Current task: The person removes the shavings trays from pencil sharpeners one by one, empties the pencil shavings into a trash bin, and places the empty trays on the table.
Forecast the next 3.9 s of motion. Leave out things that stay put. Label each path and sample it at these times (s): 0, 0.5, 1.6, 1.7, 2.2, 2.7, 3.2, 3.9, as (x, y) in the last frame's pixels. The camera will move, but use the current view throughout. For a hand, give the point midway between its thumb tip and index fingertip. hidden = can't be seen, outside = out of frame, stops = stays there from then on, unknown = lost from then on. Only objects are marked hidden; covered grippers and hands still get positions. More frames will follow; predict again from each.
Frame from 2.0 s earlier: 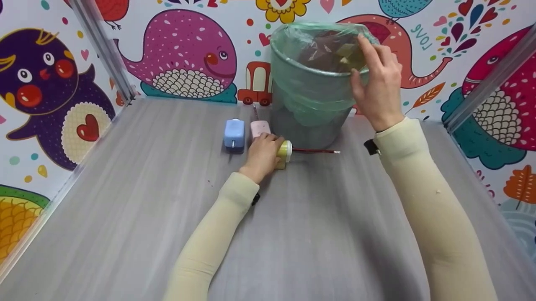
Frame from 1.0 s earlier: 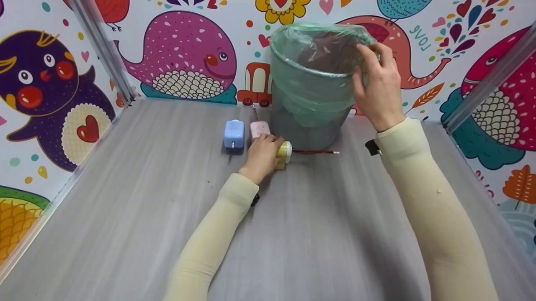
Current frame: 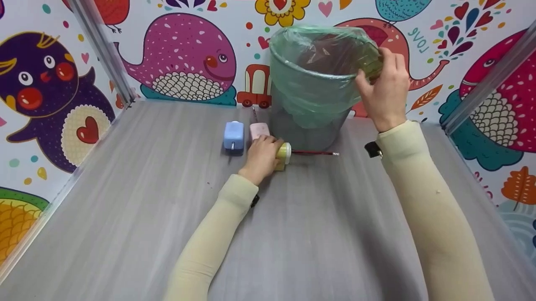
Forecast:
translucent yellow shavings tray: (371, 63) (379, 69) (358, 137) (353, 143) (338, 154) (330, 160) stops
right hand: (367, 61) (377, 68) (360, 143) (356, 152) (340, 164) (331, 168) stops

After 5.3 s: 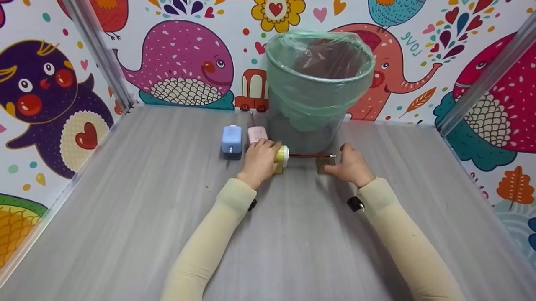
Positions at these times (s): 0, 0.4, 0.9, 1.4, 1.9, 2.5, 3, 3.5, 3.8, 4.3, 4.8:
blue pencil sharpener: (232, 141) (232, 141) (232, 141) (232, 141) (232, 141) (234, 144) (234, 144) (234, 145) (231, 146) (225, 148) (226, 158)
left hand: (279, 157) (279, 156) (267, 135) (237, 138) (235, 143) (237, 144) (236, 143) (233, 143) (227, 142) (222, 145) (222, 158)

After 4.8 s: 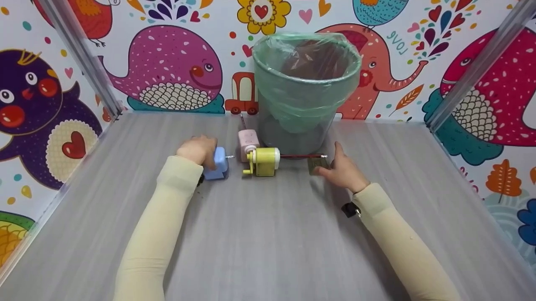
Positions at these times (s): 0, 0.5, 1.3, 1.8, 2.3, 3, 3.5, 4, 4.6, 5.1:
blue pencil sharpener: (216, 163) (227, 171) (248, 176) (260, 177) (265, 178) stops
left hand: (213, 163) (224, 172) (247, 177) (259, 176) (264, 176) stops
right hand: (326, 159) (322, 177) (302, 192) (297, 193) (293, 193) (287, 194) (285, 189) (281, 191) (273, 189) (272, 189)

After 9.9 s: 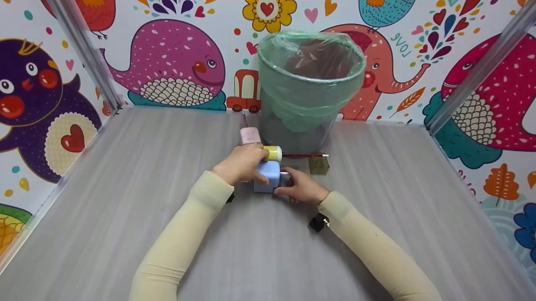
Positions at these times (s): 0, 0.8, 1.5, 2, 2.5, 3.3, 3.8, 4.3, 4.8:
clear shavings tray: (278, 184) (280, 183) (280, 183) (285, 183) (286, 182) (287, 181) (292, 180) (300, 177) (305, 170)
right hand: (274, 185) (276, 185) (277, 186) (286, 187) (287, 187) (289, 186) (297, 186) (306, 181) (311, 173)

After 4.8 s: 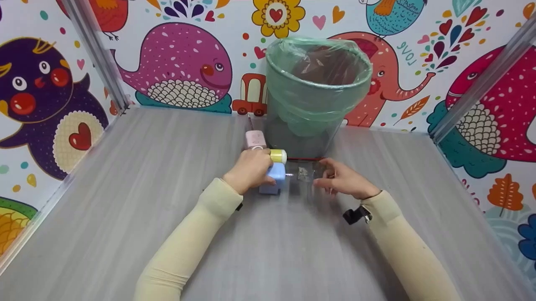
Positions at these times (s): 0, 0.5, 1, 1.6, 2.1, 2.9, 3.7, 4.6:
clear shavings tray: (309, 174) (311, 160) (318, 135) (335, 101) (342, 78) (353, 69) (354, 65) (347, 63)
right hand: (315, 178) (316, 165) (324, 139) (342, 103) (351, 80) (354, 71) (349, 66) (341, 67)

